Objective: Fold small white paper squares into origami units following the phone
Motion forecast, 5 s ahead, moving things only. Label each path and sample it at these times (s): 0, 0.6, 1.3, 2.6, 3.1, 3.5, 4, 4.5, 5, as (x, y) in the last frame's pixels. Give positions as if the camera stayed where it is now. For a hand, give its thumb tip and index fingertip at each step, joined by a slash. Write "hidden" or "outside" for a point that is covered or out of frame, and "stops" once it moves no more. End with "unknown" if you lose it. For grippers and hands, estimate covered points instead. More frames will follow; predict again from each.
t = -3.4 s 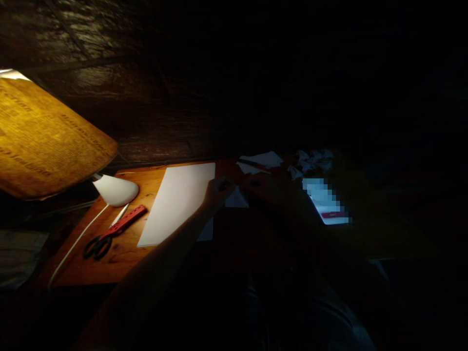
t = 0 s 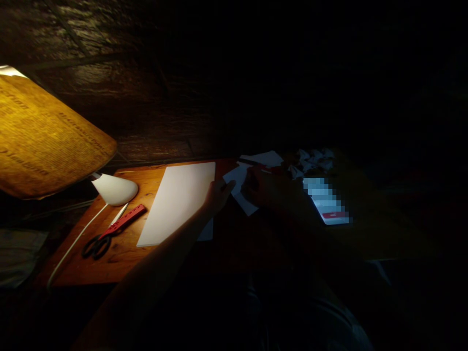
small folded white paper: (239, 188) (238, 188) (239, 193) (240, 200) stops

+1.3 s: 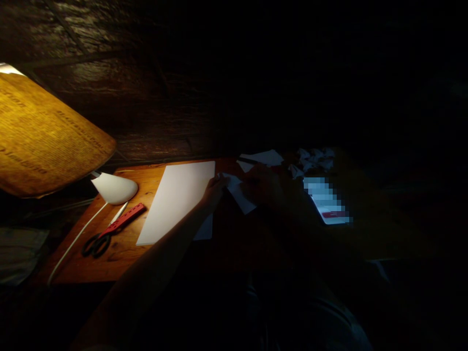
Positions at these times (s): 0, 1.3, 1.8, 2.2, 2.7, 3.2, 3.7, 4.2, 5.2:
small folded white paper: (238, 192) (240, 199) (241, 199) (241, 200) (241, 199) (242, 199) (243, 199) (244, 202) (244, 203)
left hand: (231, 177)/(225, 184) (238, 183)/(233, 189) (240, 186)/(237, 188) (241, 187)/(237, 187) (237, 187)/(237, 190) (241, 188)/(240, 189) (239, 186)/(238, 189) (241, 189)/(241, 191) (243, 190)/(239, 194)

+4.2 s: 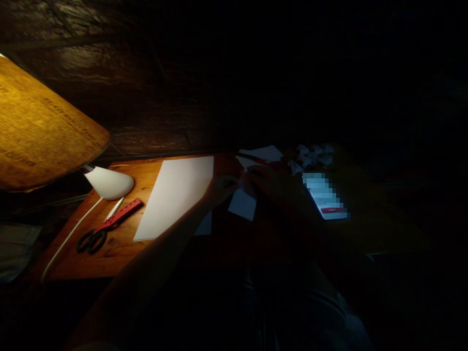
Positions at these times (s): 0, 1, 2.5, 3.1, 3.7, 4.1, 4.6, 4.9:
small folded white paper: (244, 197) (243, 198) (244, 200) (244, 201) (244, 202) (242, 191) (243, 190) (239, 186)
left hand: (240, 185)/(240, 186) (242, 186)/(238, 190) (243, 189)/(238, 192) (243, 190)/(239, 194) (244, 190)/(239, 194) (238, 180)/(233, 185) (238, 180)/(233, 185) (234, 176)/(228, 182)

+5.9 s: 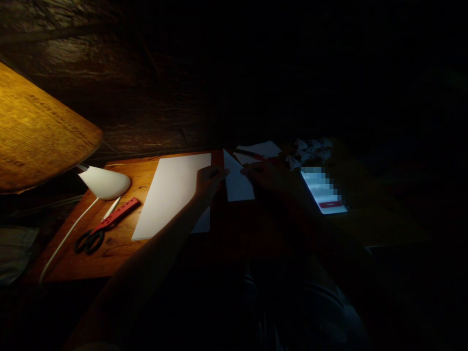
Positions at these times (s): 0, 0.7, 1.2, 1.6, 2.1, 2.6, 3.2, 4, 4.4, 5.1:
small folded white paper: (237, 181) (235, 180) (241, 191) (243, 193) (243, 200) (242, 194) (240, 191) (238, 187) (237, 185) (237, 181)
left hand: (230, 171)/(225, 178) (228, 169)/(222, 177) (238, 180)/(231, 185) (240, 183)/(233, 188) (243, 188)/(234, 193) (240, 183)/(233, 189) (237, 180)/(229, 186) (234, 176)/(227, 182) (232, 174)/(226, 181) (230, 172)/(225, 178)

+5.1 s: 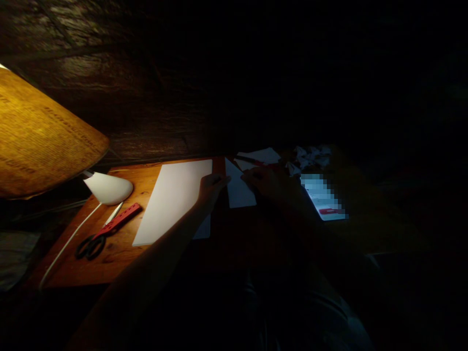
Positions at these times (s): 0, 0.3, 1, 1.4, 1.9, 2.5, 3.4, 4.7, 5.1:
small folded white paper: (238, 187) (240, 191) (238, 200) (238, 197) (235, 195) (237, 199) (240, 198) (236, 197) (236, 196)
left hand: (231, 178)/(226, 184) (234, 181)/(230, 183) (238, 184)/(229, 189) (235, 182)/(232, 183) (234, 180)/(228, 182) (238, 186)/(231, 186) (233, 179)/(227, 182) (222, 170)/(217, 180) (223, 168)/(219, 179)
right hand: (240, 175)/(246, 183) (240, 178)/(245, 184) (238, 186)/(242, 189) stops

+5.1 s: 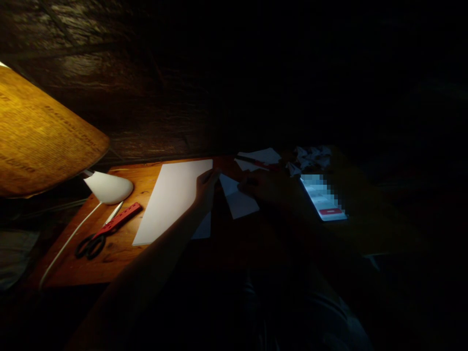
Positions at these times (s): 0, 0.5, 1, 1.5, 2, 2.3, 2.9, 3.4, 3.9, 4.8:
left hand: (223, 168)/(220, 179) (237, 184)/(233, 183) (238, 187)/(233, 188) (237, 188)/(235, 188) (232, 181)/(228, 183) (228, 176)/(224, 179) (235, 181)/(230, 181) (234, 178)/(227, 181) (228, 175)/(220, 180) (222, 168)/(215, 177)

